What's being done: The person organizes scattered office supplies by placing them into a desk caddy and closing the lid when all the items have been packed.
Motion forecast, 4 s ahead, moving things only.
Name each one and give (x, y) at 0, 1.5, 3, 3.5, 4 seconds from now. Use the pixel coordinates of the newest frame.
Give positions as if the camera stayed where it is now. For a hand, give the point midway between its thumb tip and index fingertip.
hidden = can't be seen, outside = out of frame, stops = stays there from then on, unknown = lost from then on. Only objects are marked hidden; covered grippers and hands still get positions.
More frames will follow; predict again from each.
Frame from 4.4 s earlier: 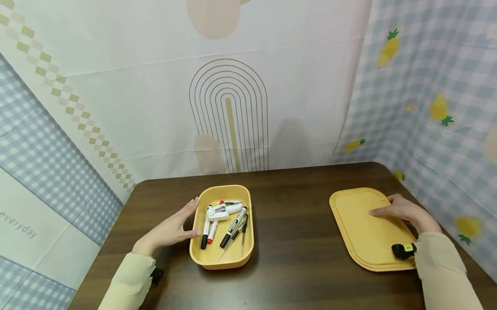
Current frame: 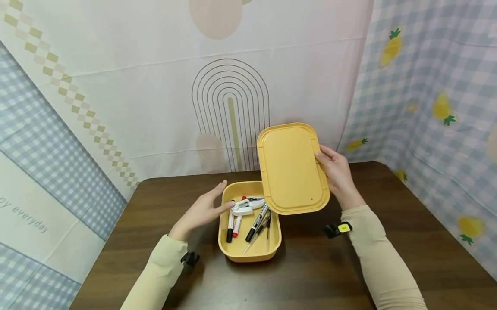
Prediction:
yellow plastic lid: (293, 168) (252, 166) (243, 188) (243, 204) (247, 213)
left hand: (232, 192) (225, 166) (215, 188) (216, 203) (220, 216)
right hand: (318, 148) (282, 151) (275, 187) (273, 206) (275, 211)

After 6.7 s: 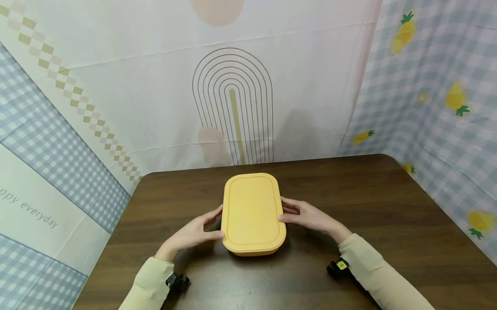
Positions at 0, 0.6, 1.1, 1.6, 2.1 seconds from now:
left hand: (226, 218) (228, 216) (231, 216) (233, 211) (244, 184)
right hand: (280, 206) (279, 203) (276, 209) (274, 204) (260, 184)

